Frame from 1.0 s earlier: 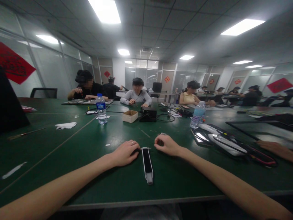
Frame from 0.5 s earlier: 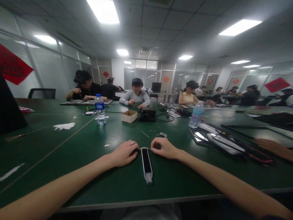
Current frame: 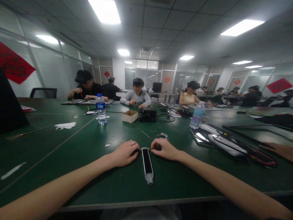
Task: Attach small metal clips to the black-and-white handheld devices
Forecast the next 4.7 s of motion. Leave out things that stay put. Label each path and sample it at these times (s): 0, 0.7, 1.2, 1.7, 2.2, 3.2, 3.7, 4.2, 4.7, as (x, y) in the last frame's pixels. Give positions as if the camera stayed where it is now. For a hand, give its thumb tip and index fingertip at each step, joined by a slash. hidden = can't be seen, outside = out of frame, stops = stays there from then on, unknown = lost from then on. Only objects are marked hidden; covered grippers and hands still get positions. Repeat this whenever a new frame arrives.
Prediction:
small metal clip: hidden hidden hidden hidden hidden hidden hidden (167, 139) (152, 143)
right hand: (152, 151)/(152, 150) (152, 150)/(150, 146) (173, 138)/(171, 137) (167, 140)/(162, 139) (168, 140)/(162, 138) (169, 134)/(167, 135) (167, 136)/(166, 136) (169, 139)/(170, 139) (154, 145)/(153, 145)

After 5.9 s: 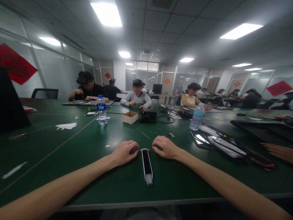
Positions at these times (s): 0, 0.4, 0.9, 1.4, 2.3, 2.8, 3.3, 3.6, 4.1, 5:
small metal clip: hidden hidden hidden hidden hidden hidden hidden (164, 138) (166, 139) (157, 138)
right hand: (154, 148)/(153, 148) (152, 151)/(151, 151) (151, 151)/(150, 151) (164, 136)/(161, 133) (167, 138)/(162, 136) (164, 136)/(165, 137) unknown

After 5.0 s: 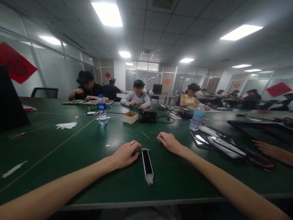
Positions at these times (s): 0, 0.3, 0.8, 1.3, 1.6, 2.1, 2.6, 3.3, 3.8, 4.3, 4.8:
small metal clip: (157, 138) (151, 145) (152, 143) (143, 150) (144, 152) (140, 147) (139, 149) stops
right hand: (157, 137)/(159, 140) (152, 145)/(152, 147) (153, 144)/(152, 144) (148, 152)/(144, 151) (146, 154)/(145, 154) (151, 149)/(149, 148) (152, 150)/(151, 151) stops

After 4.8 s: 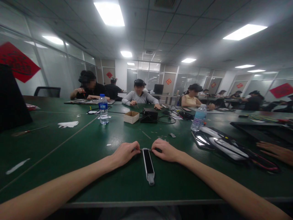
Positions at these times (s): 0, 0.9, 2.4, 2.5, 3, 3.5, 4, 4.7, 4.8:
small metal clip: hidden hidden hidden hidden hidden hidden (167, 141) (151, 147) (151, 147)
right hand: (153, 151)/(152, 152) (153, 151)/(152, 152) (152, 151)/(151, 152) (152, 151)/(151, 152) (153, 150)/(152, 151) (168, 136)/(165, 135) (167, 140)/(168, 140) (153, 148)/(151, 148) (153, 148)/(151, 148)

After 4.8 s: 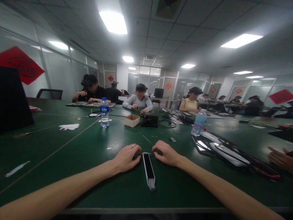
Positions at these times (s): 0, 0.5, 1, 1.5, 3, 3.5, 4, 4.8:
right hand: (155, 153)/(153, 153) (155, 155)/(152, 154) (155, 156)/(152, 156) (155, 156)/(152, 155) (153, 157)/(151, 155) (152, 156)/(150, 155) (158, 147)/(156, 146) (166, 141)/(164, 141)

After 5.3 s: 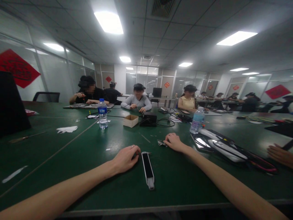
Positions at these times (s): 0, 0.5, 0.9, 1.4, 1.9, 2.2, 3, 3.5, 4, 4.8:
small metal clip: hidden hidden (164, 142) (156, 142) (150, 152) stops
right hand: (164, 141)/(166, 142) (164, 142)/(166, 143) (164, 142)/(165, 143) (158, 144)/(155, 143) (153, 154)/(150, 153) (153, 155)/(151, 154) stops

